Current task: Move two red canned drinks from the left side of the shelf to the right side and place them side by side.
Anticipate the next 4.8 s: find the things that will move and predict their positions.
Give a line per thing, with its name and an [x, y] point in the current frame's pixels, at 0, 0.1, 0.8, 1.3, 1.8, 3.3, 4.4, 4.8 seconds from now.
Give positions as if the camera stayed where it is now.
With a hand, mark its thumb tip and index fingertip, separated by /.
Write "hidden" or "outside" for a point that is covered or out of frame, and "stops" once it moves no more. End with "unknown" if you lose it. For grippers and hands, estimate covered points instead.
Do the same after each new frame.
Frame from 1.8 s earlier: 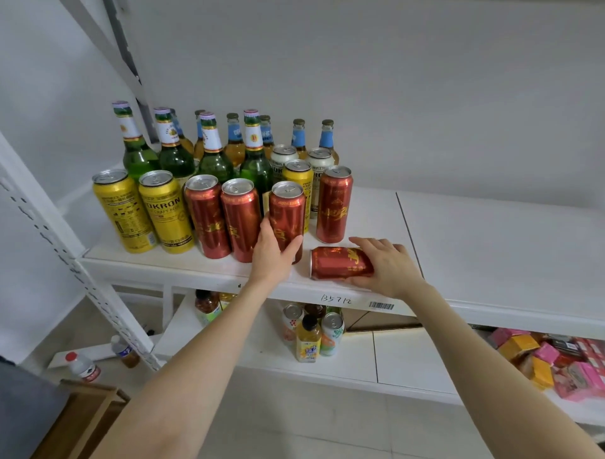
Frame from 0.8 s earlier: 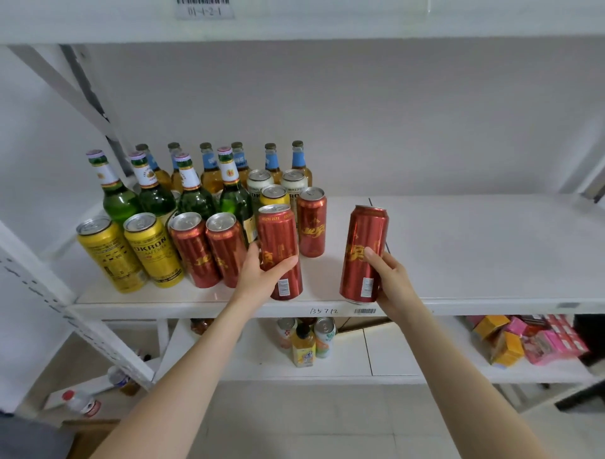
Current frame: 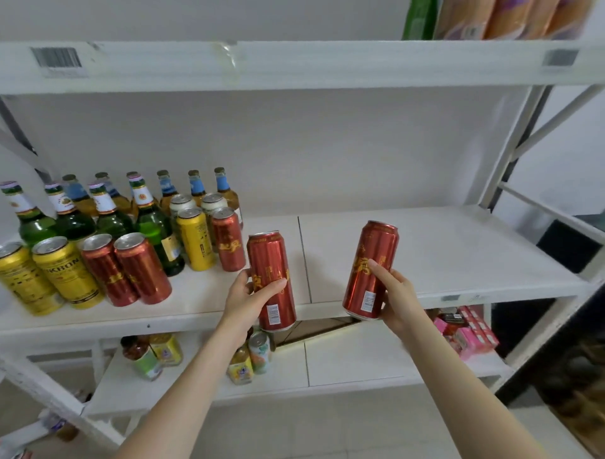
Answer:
red drink can: [271, 280] [296, 284] [429, 239] [498, 226] [481, 209] [459, 206] [496, 205] [493, 203]
red drink can: [371, 270] [393, 269] [504, 242] [552, 225] [506, 205] [484, 193] [479, 188] [479, 188]
left hand: [284, 280]/[268, 264] [309, 282]/[290, 269] [444, 238]/[423, 229] [518, 228]/[486, 221] [500, 213]/[473, 202] [466, 229]/[451, 213] [495, 229]/[481, 214] [492, 226]/[478, 212]
right hand: [367, 266]/[368, 268] [390, 266]/[391, 270] [508, 236]/[497, 242] [556, 220]/[548, 219] [509, 203]/[509, 199] [499, 200]/[500, 200] [510, 204]/[503, 200] [507, 202]/[500, 197]

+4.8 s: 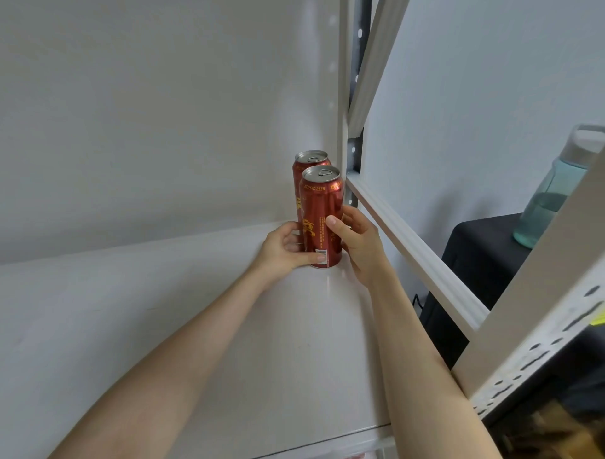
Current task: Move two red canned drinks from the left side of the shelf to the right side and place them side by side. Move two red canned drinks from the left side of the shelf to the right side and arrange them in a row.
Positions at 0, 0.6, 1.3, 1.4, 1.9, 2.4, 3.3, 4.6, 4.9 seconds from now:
left hand: [322, 260]/[308, 232] [306, 267]/[291, 237] [167, 427]/[149, 362] outside/[100, 403] outside outside outside outside outside
right hand: [327, 217]/[325, 205] [330, 225]/[342, 222] [300, 388]/[334, 316] [273, 430]/[309, 342] outside outside outside outside outside

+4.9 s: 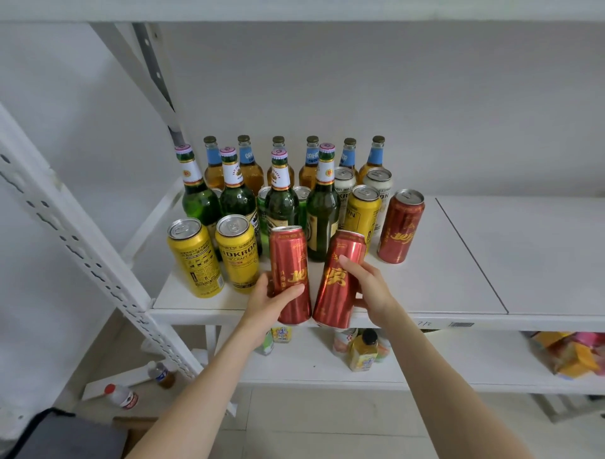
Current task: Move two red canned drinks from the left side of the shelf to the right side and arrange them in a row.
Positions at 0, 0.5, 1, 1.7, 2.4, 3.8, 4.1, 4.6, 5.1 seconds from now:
red drink can: [290, 274] [296, 317] [384, 318] outside outside outside outside outside outside
red drink can: [339, 279] [379, 319] [471, 317] outside outside outside outside outside outside
left hand: [305, 285]/[289, 269] [312, 322]/[295, 304] [394, 322]/[366, 301] outside/[549, 302] outside outside outside outside outside
right hand: [336, 258]/[338, 260] [377, 295]/[374, 296] [473, 291]/[463, 293] outside outside outside outside outside outside

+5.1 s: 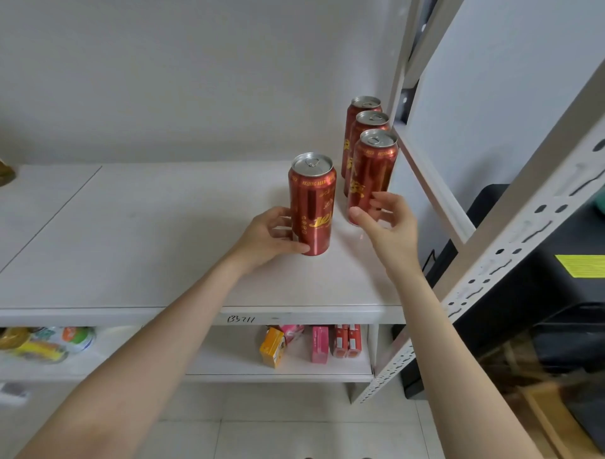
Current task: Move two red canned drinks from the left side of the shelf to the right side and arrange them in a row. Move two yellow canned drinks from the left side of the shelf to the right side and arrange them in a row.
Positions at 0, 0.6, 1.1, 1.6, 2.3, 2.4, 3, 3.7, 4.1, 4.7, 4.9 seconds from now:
red drink can: [312, 204] [363, 215] [373, 206] [374, 204] [380, 204] stops
left hand: [310, 249]/[299, 215] [355, 257]/[346, 227] [361, 249]/[352, 222] [362, 248]/[355, 221] [264, 267]/[252, 227] [246, 278]/[236, 233] [70, 327]/[54, 265] outside outside outside outside
right hand: [352, 208]/[371, 193] [373, 220]/[377, 206] [386, 208]/[389, 197] [385, 208]/[389, 199] [341, 278]/[385, 236] [333, 291]/[375, 245] [172, 337]/[219, 277] outside outside outside outside

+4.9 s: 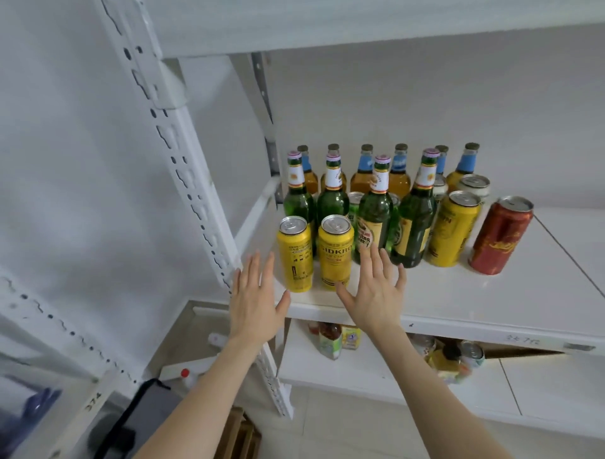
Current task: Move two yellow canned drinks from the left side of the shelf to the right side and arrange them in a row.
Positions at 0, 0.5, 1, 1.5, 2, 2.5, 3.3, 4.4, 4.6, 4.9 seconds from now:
yellow drink can: [296, 254] [298, 255] [296, 254] [296, 268] [314, 275] [377, 317] outside outside outside outside
yellow drink can: [336, 252] [337, 252] [338, 251] [355, 269] [379, 279] [469, 327] outside outside outside outside
left hand: [288, 289]/[268, 253] [307, 274]/[291, 249] [309, 269]/[297, 247] [305, 272]/[298, 260] [322, 278]/[316, 264] [392, 319]/[376, 297] outside outside outside outside
right hand: [337, 281]/[365, 247] [328, 257]/[340, 241] [329, 249]/[337, 234] [351, 250]/[353, 248] [377, 258]/[376, 254] [460, 296]/[455, 285] outside outside outside outside

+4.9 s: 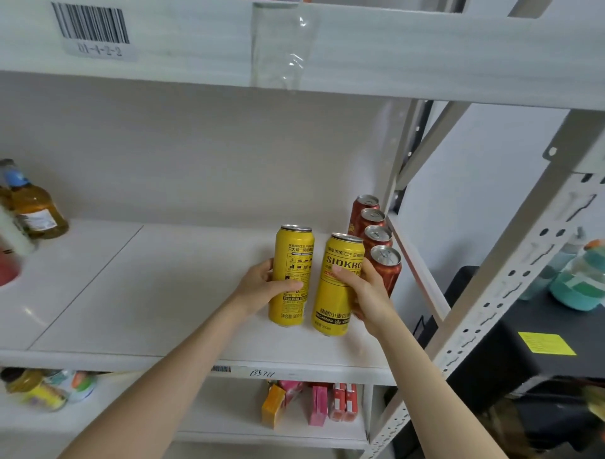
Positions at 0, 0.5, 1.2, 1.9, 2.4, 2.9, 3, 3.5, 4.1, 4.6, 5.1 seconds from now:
yellow drink can: [291, 275] [282, 241] [280, 236] [283, 241] [281, 242] [294, 250] [302, 252] [319, 252] [319, 240] stops
yellow drink can: [337, 284] [313, 241] [317, 224] [314, 224] [312, 218] stops
left hand: [304, 284]/[298, 264] [290, 253]/[286, 234] [291, 249]/[284, 231] [291, 256]/[286, 234] [277, 273]/[273, 251] [289, 281]/[286, 258] [296, 284]/[293, 261] [310, 283]/[309, 259] [310, 270]/[308, 248] [310, 269]/[308, 247] [289, 270]/[283, 256]
right hand: [331, 267]/[337, 257] [311, 233]/[321, 225] [312, 217]/[329, 208] [313, 220]/[331, 210] [291, 246]/[304, 235] [294, 255]/[303, 239] [301, 258]/[310, 242] [317, 256]/[328, 243] [316, 243]/[327, 231] [317, 244]/[328, 232] [315, 256]/[335, 245]

